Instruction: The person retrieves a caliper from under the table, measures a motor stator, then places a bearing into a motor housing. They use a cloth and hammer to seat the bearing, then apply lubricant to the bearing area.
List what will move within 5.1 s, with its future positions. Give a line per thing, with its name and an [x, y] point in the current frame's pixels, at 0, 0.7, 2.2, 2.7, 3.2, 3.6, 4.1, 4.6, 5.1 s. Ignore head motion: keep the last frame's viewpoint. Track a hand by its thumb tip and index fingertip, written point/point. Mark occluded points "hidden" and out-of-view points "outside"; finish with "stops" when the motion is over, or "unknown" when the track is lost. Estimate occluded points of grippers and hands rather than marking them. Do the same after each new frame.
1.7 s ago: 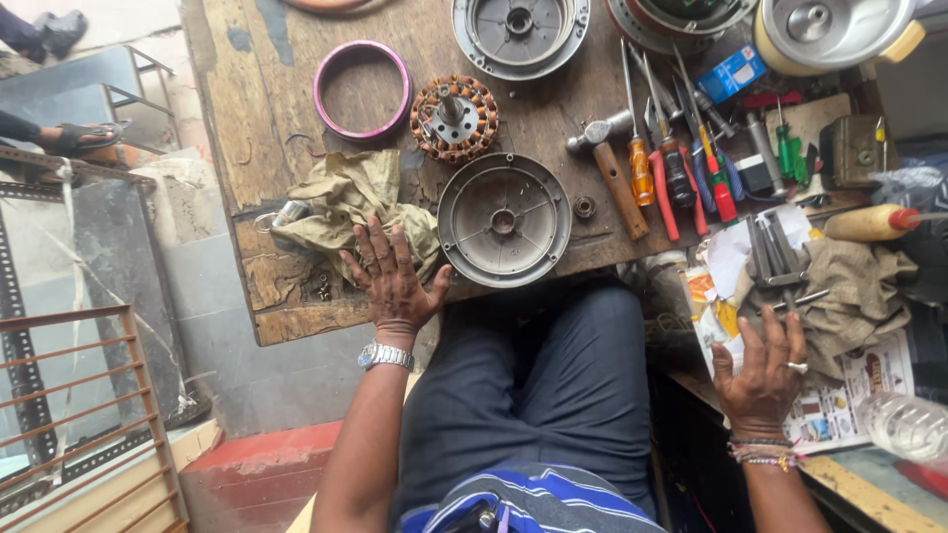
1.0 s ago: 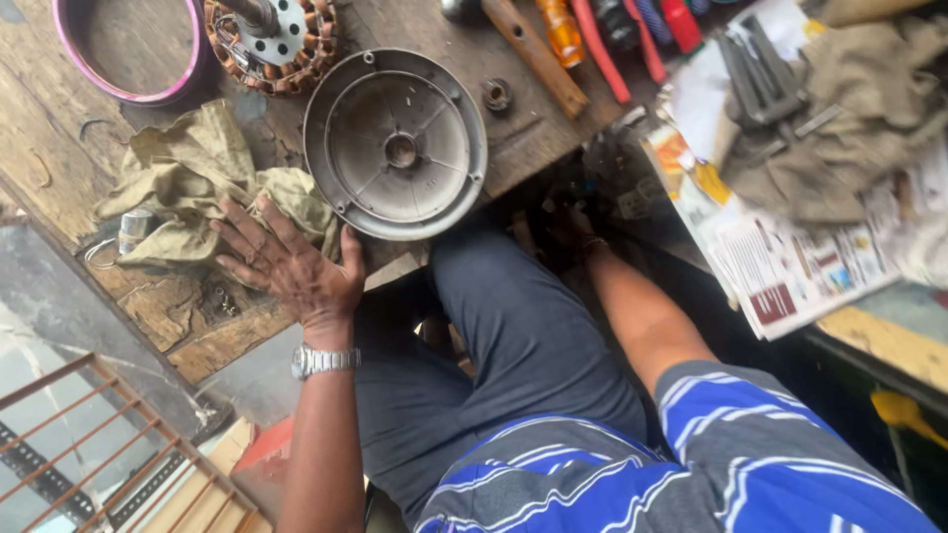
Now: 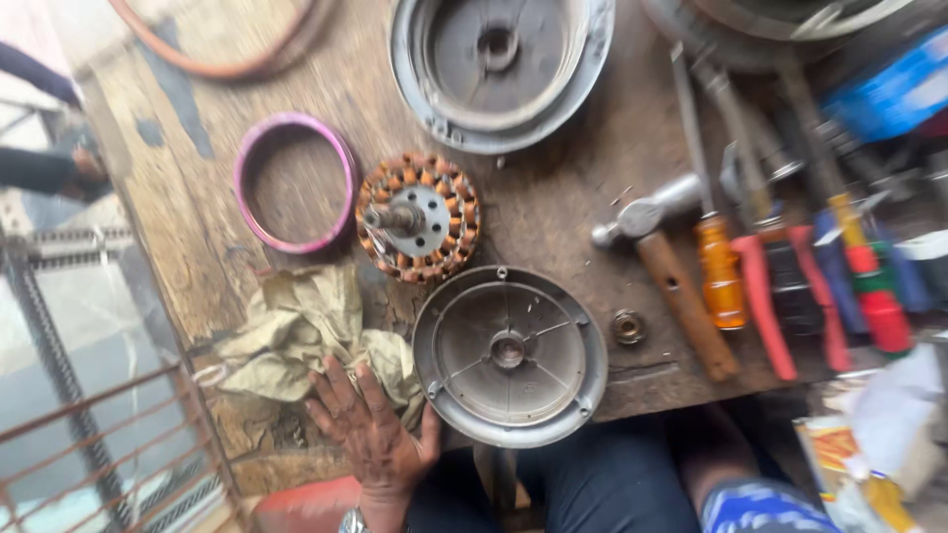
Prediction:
round motor housing cover with maroon and gold back: [510, 355] [510, 355] [419, 526] outside [108, 279] hidden hidden hidden hidden
flanged metal pipe stand: hidden [753, 505] outside outside stops
pale khaki cloth: [308, 341] [308, 341] [308, 341] [308, 341] [308, 341] [308, 341] [308, 341] [324, 346] outside
left hand: [432, 399]/[358, 363] [444, 370]/[366, 325] [421, 512]/[422, 519] outside [67, 247]/[102, 231] [220, 495]/outside outside [394, 398]/[376, 364] [381, 521]/[383, 469]
right hand: [626, 296]/[632, 286] [759, 498]/[764, 464] [534, 335]/[544, 290] [586, 447]/[638, 428] [571, 431]/[591, 413] [569, 431]/[580, 408] [647, 331]/[668, 304] [600, 350]/[586, 321] outside/[563, 486]

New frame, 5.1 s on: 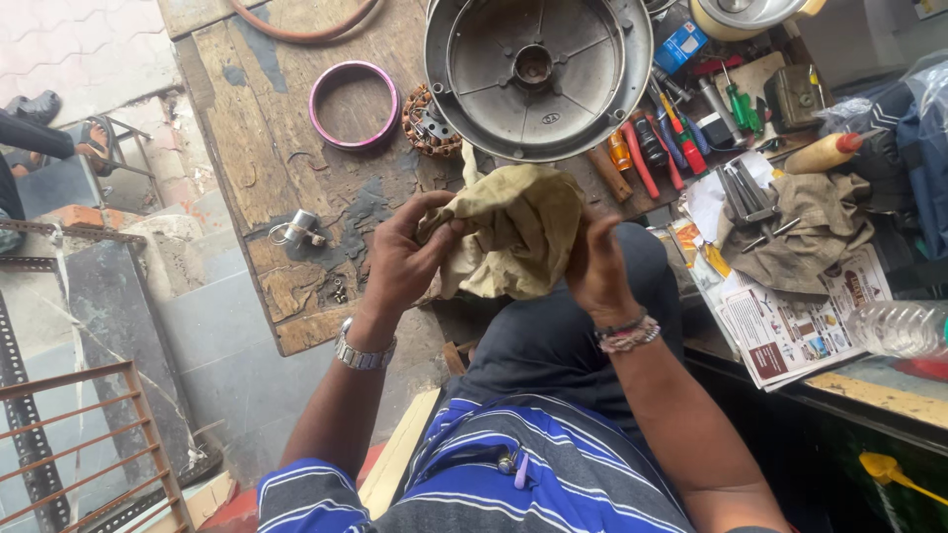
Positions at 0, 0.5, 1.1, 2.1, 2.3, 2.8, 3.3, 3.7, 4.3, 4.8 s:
pale khaki cloth: [504, 231] [485, 245] [385, 213] [441, 256] [423, 234] [436, 175] [432, 172] [429, 177] [427, 180] [445, 105]
small ball bearing: [571, 181] [571, 181] [571, 181] [571, 181] [571, 181] [570, 136] [568, 49] [524, 62] stops
left hand: [457, 224]/[456, 199] [383, 191]/[395, 191] [331, 160]/[274, 109] [488, 233]/[482, 234] [470, 258]/[468, 256] [503, 63]/[503, 41] [485, 48]/[487, 38] [479, 57]/[486, 47] [494, 41]/outside [330, 198]/[248, 175]
right hand: [582, 217]/[550, 204] [573, 223]/[577, 212] [536, 257]/[532, 249] [538, 220]/[529, 230] [542, 203]/[551, 191] [542, 212]/[545, 194] [572, 66]/outside [536, 76]/outside [543, 74]/outside [780, 252]/[790, 235]

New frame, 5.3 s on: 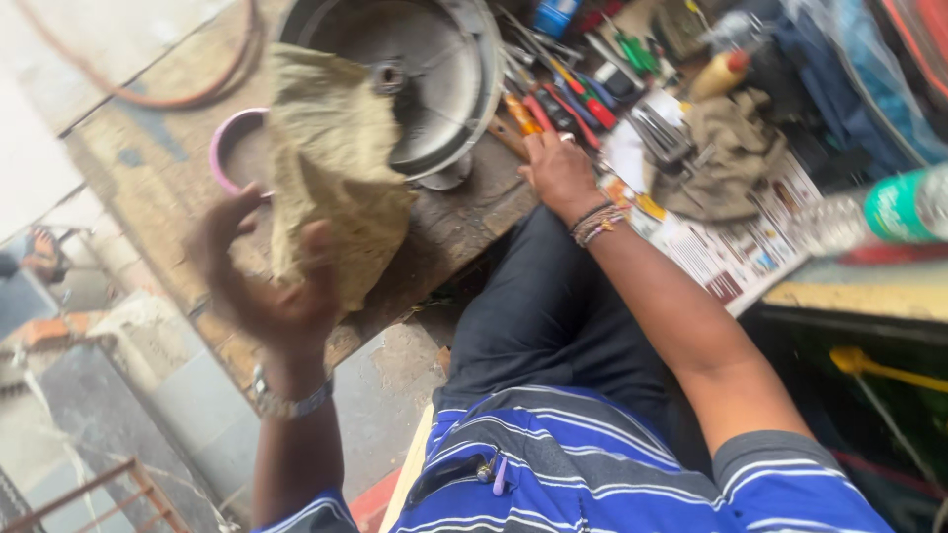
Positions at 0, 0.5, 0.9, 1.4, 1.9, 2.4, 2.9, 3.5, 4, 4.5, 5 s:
ball-peen hammer with wooden handle: [508, 138] [529, 50] outside [362, 17] outside outside outside [396, 29] outside outside [410, 41]
left hand: [323, 228]/[230, 201] [403, 179]/[397, 146] [381, 190]/[386, 156] [376, 186]/[386, 153] [378, 187]/[389, 156] [378, 187]/[391, 157] stops
right hand: [527, 164]/[534, 140] [522, 77]/[536, 41] [545, 18]/outside [470, 87]/outside [513, 68]/outside [531, 66]/outside [503, 59]/outside [497, 82]/[450, 10] [522, 75]/outside [488, 46]/outside [490, 92]/[450, 37]

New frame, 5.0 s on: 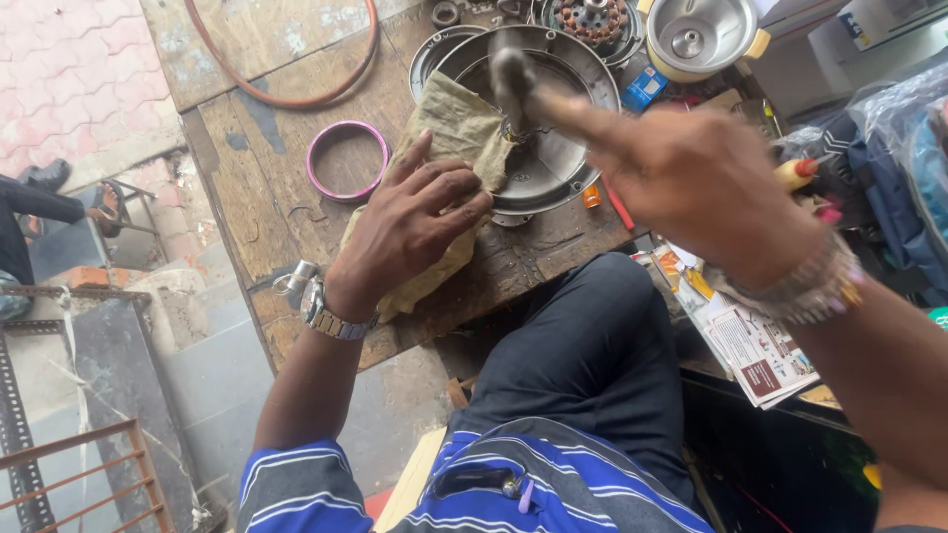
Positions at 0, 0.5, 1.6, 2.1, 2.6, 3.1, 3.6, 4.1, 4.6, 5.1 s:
pale khaki cloth: [444, 151] [444, 151] [431, 219] [439, 211] [440, 223] stops
ball-peen hammer with wooden handle: [560, 110] [760, 150] [582, 229] stops
small red blade cutter: hidden hidden hidden hidden [698, 48] [525, 101] [514, 114] [522, 103] [522, 109] [524, 115]
left hand: [470, 217]/[492, 198] [478, 226]/[489, 201] [482, 120]/[460, 112] [485, 120]/[461, 117] [497, 117]/[470, 117] [500, 109]/[487, 97] [500, 109]/[481, 102] [501, 106]/[480, 97] stops
right hand: [596, 158]/[574, 107] [719, 208]/[743, 177] [680, 122]/[664, 115] [671, 97]/[665, 101] [694, 57]/[686, 49] [526, 95]/[532, 85] [516, 112]/[517, 101] [529, 95]/[525, 92] [525, 103]/[525, 95] [528, 108]/[529, 104]

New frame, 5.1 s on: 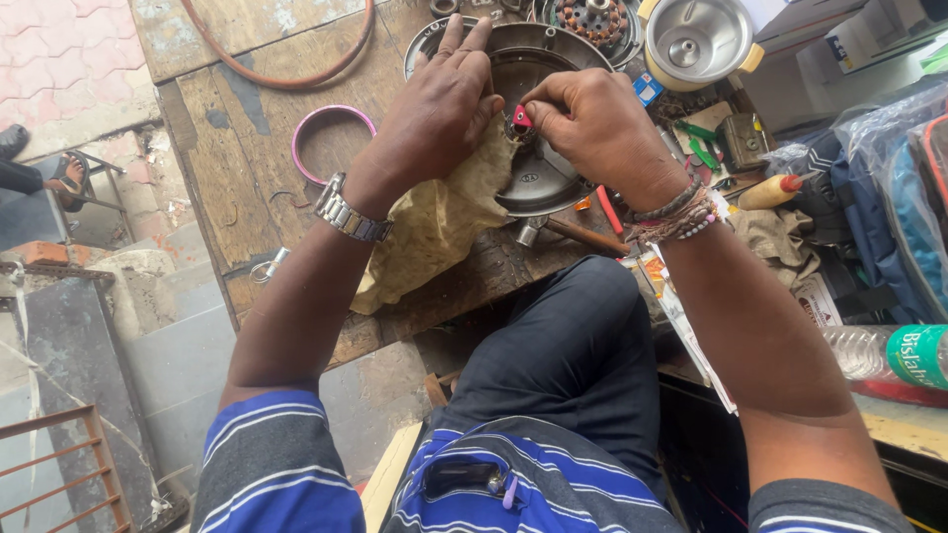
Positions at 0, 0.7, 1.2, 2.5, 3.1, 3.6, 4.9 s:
round motor housing cover with maroon and gold back: [526, 121] [526, 121] [526, 121] [526, 121] [526, 121] [526, 121] [549, 188]
pale khaki cloth: [434, 219] [432, 220] [430, 219] [417, 220] [413, 221] [401, 196] [373, 240]
small ball bearing: [518, 129] [518, 129] [518, 129] [518, 129] [518, 129] [518, 129] [543, 195]
small red blade cutter: [523, 116] [536, 84] [516, 114] [520, 93] [513, 128] [556, 61] hidden
left hand: [500, 102]/[476, 90] [503, 115]/[480, 105] [500, 121]/[484, 120] [487, 131]/[485, 117] [486, 127]/[474, 118] [377, 42]/[377, 18] [467, 212]/[457, 168]
right hand: [527, 109]/[528, 104] [540, 78]/[538, 72] [522, 108]/[522, 100] [524, 97]/[526, 85] [516, 119]/[514, 116] [570, 52]/[559, 44] [595, 252]/[592, 206]

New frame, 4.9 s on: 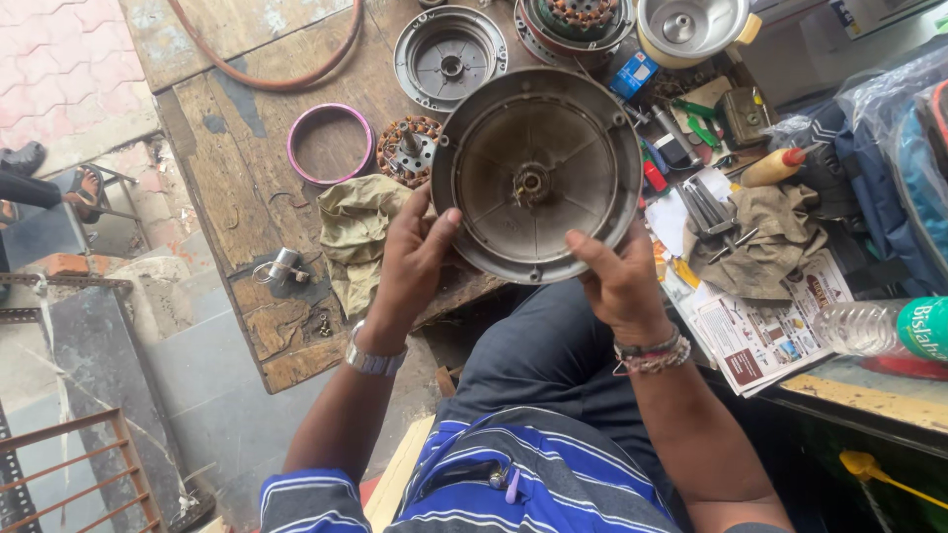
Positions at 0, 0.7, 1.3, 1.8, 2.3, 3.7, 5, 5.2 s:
round motor housing cover with maroon and gold back: [536, 175] [468, 211] [470, 263] [443, 257] [420, 255] [432, 255] [518, 187] [509, 193]
flanged metal pipe stand: hidden [493, 144] [493, 144] [493, 144] [493, 144] [498, 144] [513, 97] [513, 97]
small ball bearing: [530, 182] hidden hidden hidden hidden hidden [518, 196] [510, 199]
ball-peen hammer with wooden handle: [563, 220] [563, 220] [563, 220] [563, 220] [556, 218] [725, 208] stops
left hand: [455, 203]/[443, 160] [467, 260]/[474, 220] [438, 311]/[467, 257] [423, 284]/[439, 282] [400, 285]/[412, 277] [416, 281]/[415, 290] [499, 219]/[523, 196] [496, 218]/[501, 191]
right hand: [588, 237]/[584, 191] [517, 277]/[523, 219] [478, 323]/[470, 198] [483, 241]/[509, 287] [546, 243]/[553, 220] [477, 179]/[494, 142] [586, 178]/[533, 175] [569, 199]/[550, 200]

